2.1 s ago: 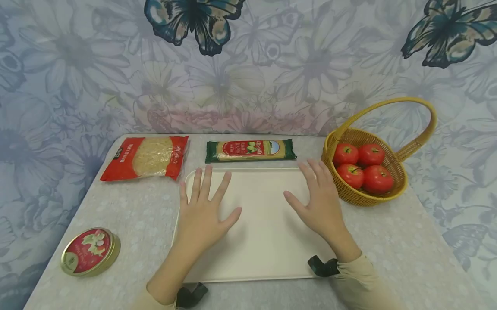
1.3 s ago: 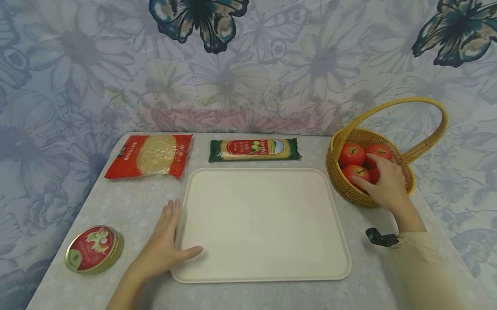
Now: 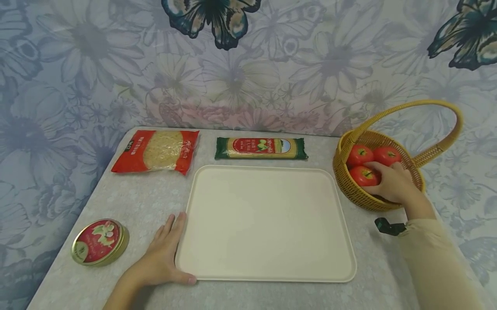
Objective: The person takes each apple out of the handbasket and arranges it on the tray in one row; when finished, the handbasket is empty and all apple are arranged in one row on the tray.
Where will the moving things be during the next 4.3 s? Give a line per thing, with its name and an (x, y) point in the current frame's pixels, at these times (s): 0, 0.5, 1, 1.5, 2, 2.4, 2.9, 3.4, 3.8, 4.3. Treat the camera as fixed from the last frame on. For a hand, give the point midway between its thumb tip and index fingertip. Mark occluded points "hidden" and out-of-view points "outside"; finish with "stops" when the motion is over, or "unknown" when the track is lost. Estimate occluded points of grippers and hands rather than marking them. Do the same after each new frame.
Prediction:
red apple: (364, 177) (376, 170) (335, 176) (246, 190) (211, 190) (206, 188) (201, 191) stops
right hand: (355, 176) (365, 168) (324, 176) (237, 190) (202, 188) (196, 186) (191, 189) (208, 180) (281, 173) (377, 169)

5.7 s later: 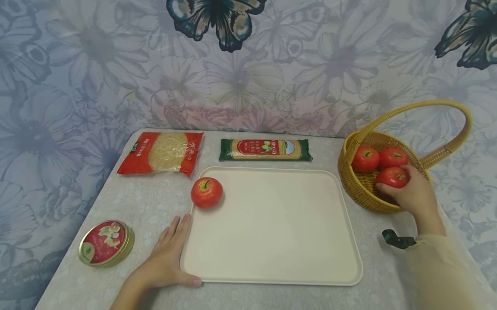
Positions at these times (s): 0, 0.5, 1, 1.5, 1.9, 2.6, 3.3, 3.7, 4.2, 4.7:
red apple: (392, 179) (382, 176) (303, 182) (256, 192) (249, 193) stops
right hand: (384, 174) (369, 171) (290, 181) (245, 190) (238, 192) (235, 189) (300, 172) (353, 158) (361, 153) (355, 154)

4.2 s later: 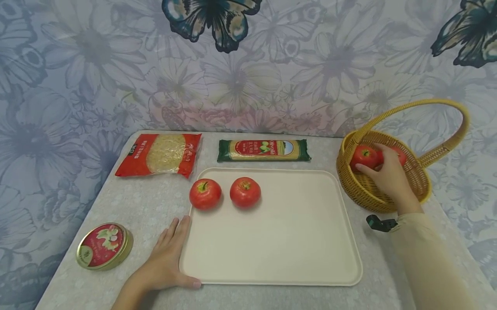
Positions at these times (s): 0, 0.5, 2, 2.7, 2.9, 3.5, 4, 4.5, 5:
red apple: (364, 158) (363, 157) (364, 169) (299, 187) (292, 189) (286, 192) stops
right hand: (359, 153) (353, 153) (352, 166) (288, 187) (281, 189) (275, 191) stops

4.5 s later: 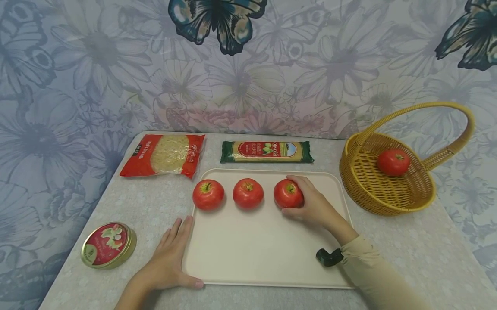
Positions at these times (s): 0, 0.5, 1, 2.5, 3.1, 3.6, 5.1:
red apple: (393, 162) (393, 162) (393, 162) (392, 163) (391, 163) (386, 167) (361, 183)
right hand: (278, 194) (278, 195) (292, 189) (385, 149) (385, 160) (379, 165) (347, 183)

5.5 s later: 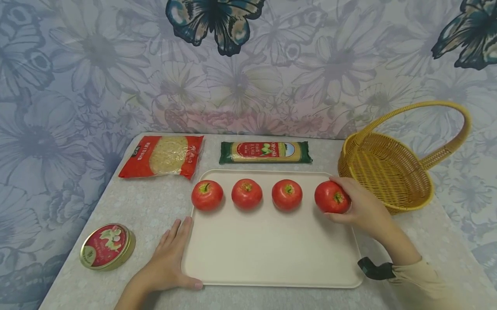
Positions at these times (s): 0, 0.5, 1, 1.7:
right hand: (321, 197) (315, 198) (315, 194) (312, 190)

